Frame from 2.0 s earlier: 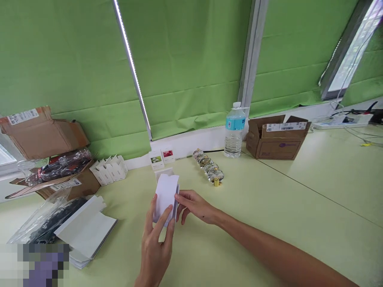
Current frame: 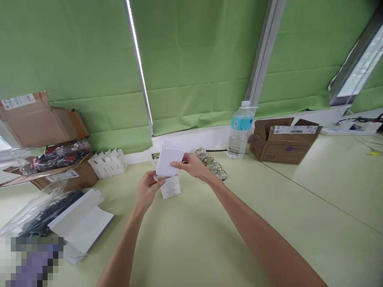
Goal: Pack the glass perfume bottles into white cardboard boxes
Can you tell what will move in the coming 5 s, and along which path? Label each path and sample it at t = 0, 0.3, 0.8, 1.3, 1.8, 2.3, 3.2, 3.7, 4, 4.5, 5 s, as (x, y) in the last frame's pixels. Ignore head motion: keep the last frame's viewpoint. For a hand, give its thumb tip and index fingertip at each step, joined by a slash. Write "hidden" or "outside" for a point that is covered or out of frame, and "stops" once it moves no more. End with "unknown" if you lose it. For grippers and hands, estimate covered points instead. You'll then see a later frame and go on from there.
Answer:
white folded paper insert: (169, 161) (170, 164) (168, 167) (167, 174) (168, 173) (168, 174) hidden hidden hidden hidden hidden
round glass perfume bottle: (221, 175) (221, 175) (221, 175) (221, 175) (221, 175) (221, 175) (221, 175) (221, 176) (217, 183) (211, 190) (210, 189)
left hand: (164, 180)/(161, 174) (165, 181)/(161, 176) (164, 179)/(159, 176) (164, 180)/(159, 173) (164, 180)/(159, 174) (164, 180)/(159, 172) (186, 195)/(185, 201) (200, 207)/(198, 211) (200, 206)/(198, 210) (205, 200)/(197, 189) (209, 195)/(205, 190)
right hand: (173, 164)/(171, 163) (173, 166)/(170, 162) (170, 166)/(168, 162) (170, 171)/(169, 172) (178, 174)/(174, 170) (177, 178)/(173, 176) (227, 177)/(226, 167) (227, 180)/(223, 173) (224, 187)/(219, 179) (227, 186)/(222, 181) (227, 191)/(224, 192)

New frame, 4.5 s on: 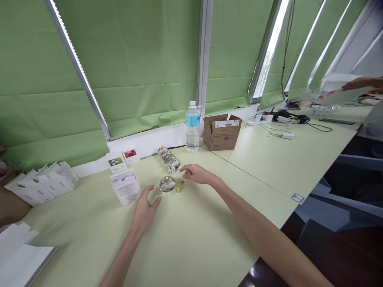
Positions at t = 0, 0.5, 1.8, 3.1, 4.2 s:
small gold sprayer collar: (182, 184) (181, 182) (158, 178) (156, 179) (155, 180)
left hand: (161, 196)/(156, 187) (166, 190)/(164, 186) stops
right hand: (182, 178)/(179, 174) (184, 182)/(182, 183) (166, 177)/(162, 178) stops

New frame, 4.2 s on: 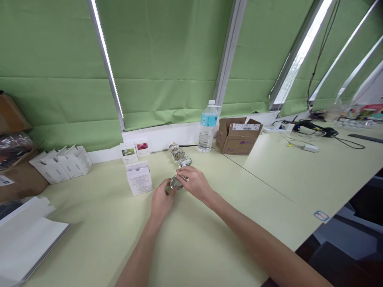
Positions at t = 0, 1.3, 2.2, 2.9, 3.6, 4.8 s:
gold perfume cap: hidden (190, 181) (179, 172) stops
left hand: (176, 188)/(176, 183) (177, 187)/(176, 182) (176, 188)/(176, 182) (176, 188)/(176, 182) (172, 186)/(169, 178) (136, 184)/(133, 182)
right hand: (179, 176)/(175, 175) (192, 182)/(191, 180) (181, 174)/(177, 170) (180, 175)/(178, 175) (180, 183)/(179, 177) (180, 182)/(180, 178)

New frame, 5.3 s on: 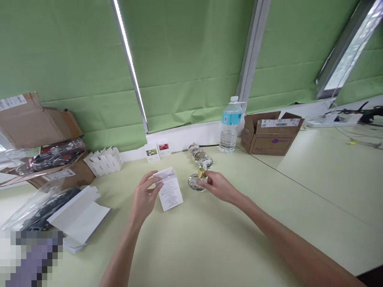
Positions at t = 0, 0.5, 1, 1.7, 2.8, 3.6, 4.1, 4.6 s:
round glass perfume bottle: (197, 183) (163, 176) (164, 175) (165, 181) hidden hidden hidden hidden
gold perfume cap: (202, 173) (171, 163) (171, 165) (170, 173) hidden hidden hidden hidden
left hand: (162, 184)/(164, 181) (162, 189)/(165, 186) (162, 188)/(162, 186) (162, 188)/(161, 183) (166, 193)/(166, 190) (166, 193)/(168, 189) (166, 193)/(168, 188) (166, 192)/(154, 182)
right hand: (199, 181)/(203, 183) (167, 174)/(166, 172) (168, 177)/(172, 174) (169, 182)/(176, 182) (165, 182)/(173, 191) (166, 182)/(167, 190) (166, 185)/(173, 195) (170, 190)/(174, 198)

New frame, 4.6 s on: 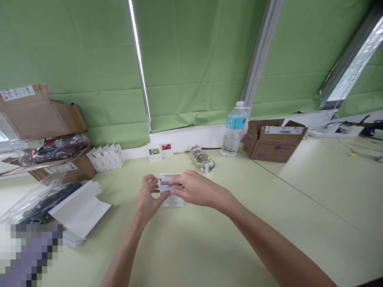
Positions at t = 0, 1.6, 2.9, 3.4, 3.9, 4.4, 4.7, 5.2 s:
left hand: (170, 191)/(158, 181) (164, 183)/(165, 181) (165, 188)/(166, 184) (164, 188)/(167, 183) (165, 192)/(167, 184) (166, 194)/(168, 185) (171, 195)/(166, 183) (163, 188)/(168, 186)
right hand: (175, 190)/(179, 197) (182, 198)/(179, 194) unknown

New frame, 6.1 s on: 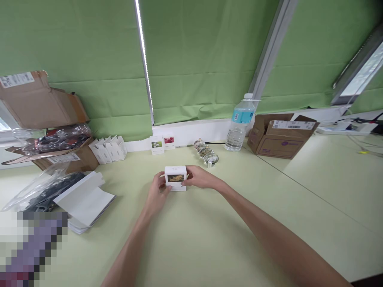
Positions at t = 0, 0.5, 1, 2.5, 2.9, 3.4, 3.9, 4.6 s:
white perfume box with yellow picture: (176, 179) (176, 174) (173, 153) (168, 144) stops
white open-flap perfume box: (122, 147) (122, 147) (122, 147) (122, 147) (122, 147) (122, 147) (123, 148) (176, 155)
left hand: (172, 186)/(167, 174) (169, 183)/(164, 176) (163, 179)/(165, 180) (161, 177)/(164, 180) (158, 174)/(162, 181) (145, 171)/(155, 176) (143, 171)/(149, 177) (154, 173)/(157, 175)
right hand: (184, 185)/(180, 176) (181, 179)/(181, 174) (177, 158)/(177, 155) (168, 149)/(168, 148) (156, 156)/(155, 156) (125, 157)/(124, 154) (120, 154)/(116, 150) (163, 167)/(162, 167)

